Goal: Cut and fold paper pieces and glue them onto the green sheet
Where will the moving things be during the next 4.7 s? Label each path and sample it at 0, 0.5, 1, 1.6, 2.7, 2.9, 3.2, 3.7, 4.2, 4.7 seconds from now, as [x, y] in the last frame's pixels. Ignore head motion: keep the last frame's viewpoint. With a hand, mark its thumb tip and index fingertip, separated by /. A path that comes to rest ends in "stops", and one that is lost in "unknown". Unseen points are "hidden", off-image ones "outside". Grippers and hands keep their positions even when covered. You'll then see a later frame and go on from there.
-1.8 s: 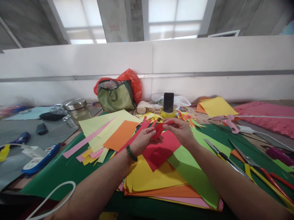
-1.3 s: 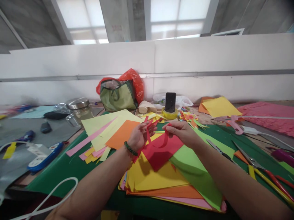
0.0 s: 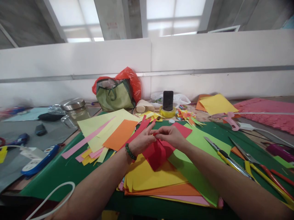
red paper strip: [160, 150] [159, 148] [155, 145] [157, 140] [160, 137] [160, 134] [161, 132] [163, 129] [163, 128] [165, 127]
left hand: [157, 140]/[159, 122] [163, 132]/[162, 134] [163, 132]/[161, 139] [163, 131]/[161, 141] [171, 142]/[165, 142] [167, 137]/[165, 141] [167, 134]/[162, 142] [166, 131]/[165, 140] [165, 132]/[164, 139] [166, 135]/[164, 139]
right hand: [154, 136]/[156, 136] [157, 129]/[161, 132] [157, 129]/[160, 132] [157, 129]/[159, 130] [161, 125]/[164, 130] [161, 126]/[163, 130] [162, 123]/[164, 127] [166, 119]/[166, 122] [168, 116]/[169, 119] [172, 114]/[174, 117]

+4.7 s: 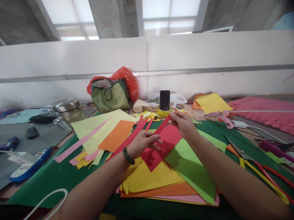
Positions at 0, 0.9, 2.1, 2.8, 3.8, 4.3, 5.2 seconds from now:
red paper strip: [162, 127] [163, 129] [155, 135] [148, 133] stops
left hand: [163, 135]/[161, 139] [158, 141]/[159, 133] [160, 133]/[159, 140] [149, 130]/[153, 130] [150, 126]/[152, 128] [150, 128]/[151, 129] [149, 128]/[150, 129]
right hand: [168, 113]/[170, 116] [170, 111]/[172, 115] [159, 123]/[160, 125] [150, 141]/[149, 144] [150, 141]/[149, 146] [150, 141]/[148, 146] [151, 142]/[151, 139]

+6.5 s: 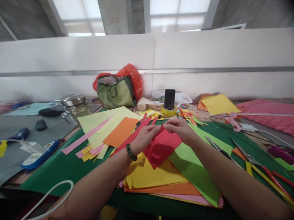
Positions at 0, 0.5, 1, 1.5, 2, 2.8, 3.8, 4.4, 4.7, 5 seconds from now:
red paper strip: [158, 132] [159, 132] [153, 138] [153, 140] [158, 139] [157, 143] [160, 136] [159, 130] [160, 133] [163, 136]
left hand: [162, 126]/[163, 132] [164, 128]/[163, 137] [160, 129]/[159, 133] [160, 130]/[159, 132] [162, 134]/[163, 140] [164, 132]/[165, 140] [165, 138]/[163, 140] [161, 132]/[162, 135] [165, 133]/[164, 138] [166, 131]/[166, 134]
right hand: [162, 126]/[164, 128] [162, 125]/[163, 128] [159, 134]/[157, 136] [156, 138]/[157, 140] [159, 130]/[160, 128] [162, 129]/[163, 126] [162, 131]/[163, 124] [162, 128]/[160, 121] [163, 125]/[164, 120] [161, 126]/[164, 126]

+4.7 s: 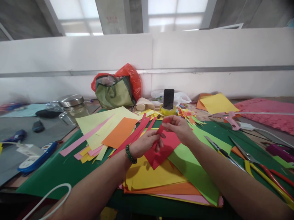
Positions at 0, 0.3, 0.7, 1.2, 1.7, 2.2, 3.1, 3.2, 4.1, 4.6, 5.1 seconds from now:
red paper strip: [159, 133] [162, 137] [159, 140] [159, 140] [159, 140] [159, 140] [160, 132] [161, 132] [159, 133] [153, 139] [152, 140]
left hand: [164, 133]/[163, 138] [165, 131]/[165, 134] [162, 128]/[160, 129] [162, 128]/[159, 130] [162, 128]/[160, 131] [168, 132]/[166, 137] [166, 131]/[164, 139] [165, 129]/[165, 139] [164, 131]/[163, 139] [158, 129]/[160, 131] [157, 128]/[162, 129]
right hand: [162, 125]/[163, 120] [161, 126]/[163, 126] [155, 133]/[162, 128] [158, 130]/[162, 127] [158, 130]/[160, 129] [159, 127]/[161, 131] [163, 122]/[165, 126] [163, 121]/[165, 126] [161, 123]/[164, 129] [158, 132]/[157, 136] [157, 134]/[154, 137]

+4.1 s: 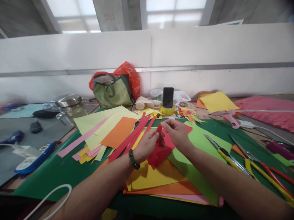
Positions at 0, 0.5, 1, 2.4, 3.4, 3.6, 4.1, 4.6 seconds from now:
red paper strip: [159, 132] [152, 138] [151, 140] [158, 134] [160, 131] [159, 132] [156, 134] [153, 138]
left hand: [164, 130]/[163, 139] [158, 128]/[159, 130] [156, 128]/[161, 128] [166, 135]/[165, 138] [165, 132]/[164, 138] [165, 131]/[163, 137] [162, 129]/[162, 138] [158, 126]/[162, 134]
right hand: [161, 122]/[163, 128] [157, 131]/[156, 135] [156, 133]/[154, 136] [160, 128]/[160, 123] [162, 124]/[163, 121] [163, 125]/[163, 122] [162, 129]/[159, 129] [157, 137]/[152, 137]

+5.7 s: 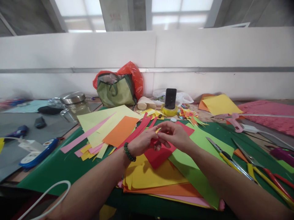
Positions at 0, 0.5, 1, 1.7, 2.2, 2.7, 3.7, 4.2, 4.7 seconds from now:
red paper strip: [157, 134] [162, 126] [161, 128] [159, 130] [163, 130] [162, 128] [159, 125] [157, 126] [160, 130]
left hand: [161, 139]/[169, 127] [164, 126]/[160, 130] [162, 128]/[160, 131] [159, 133]/[164, 126] [162, 132]/[161, 130] [161, 129]/[157, 129] [164, 128]/[161, 133] [164, 129]/[162, 131] [161, 137]/[162, 139]
right hand: [158, 132]/[157, 128] [165, 123]/[167, 119] [163, 125]/[163, 121] [159, 128]/[161, 131] [163, 127]/[164, 127] [165, 130]/[163, 124] [160, 133]/[161, 128] [158, 133]/[159, 125] [164, 125]/[164, 125]

